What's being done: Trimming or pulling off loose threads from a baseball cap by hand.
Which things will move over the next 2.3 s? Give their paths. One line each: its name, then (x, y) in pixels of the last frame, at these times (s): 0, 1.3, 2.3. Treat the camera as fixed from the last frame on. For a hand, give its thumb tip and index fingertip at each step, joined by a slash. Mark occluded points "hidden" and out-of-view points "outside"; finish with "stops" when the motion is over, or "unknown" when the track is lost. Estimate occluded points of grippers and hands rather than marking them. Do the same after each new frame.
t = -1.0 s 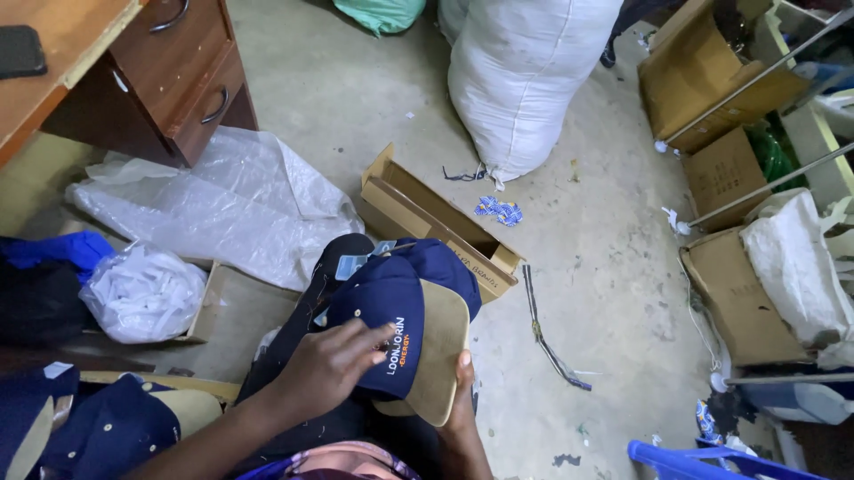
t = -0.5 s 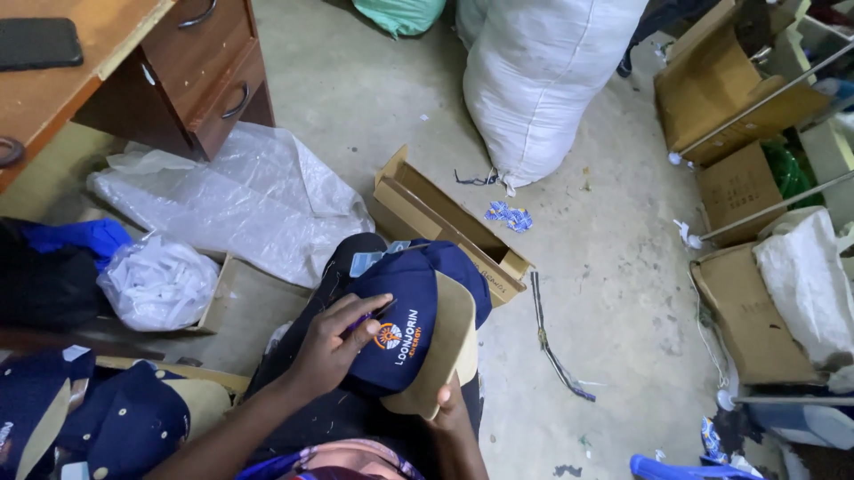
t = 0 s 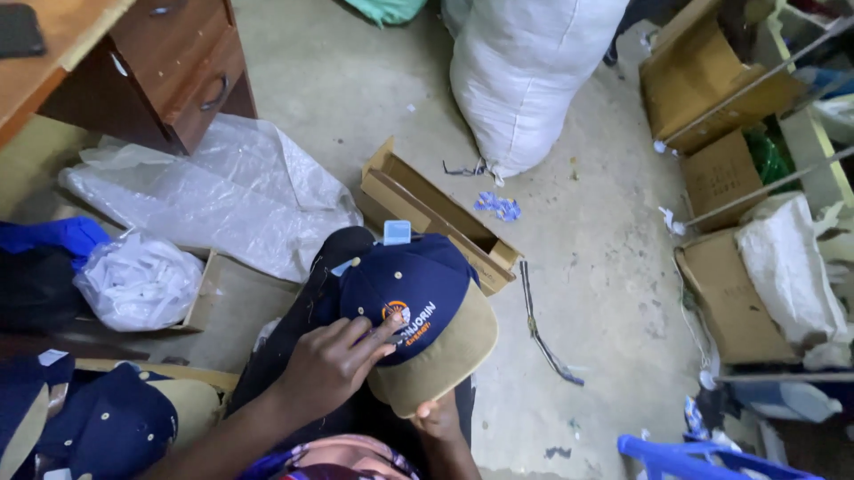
left hand: (386, 348)/(398, 317) (373, 333)/(390, 319) (375, 336)/(399, 315)
right hand: outside/(425, 408) (448, 394)/(434, 330) (446, 396)/(434, 330)

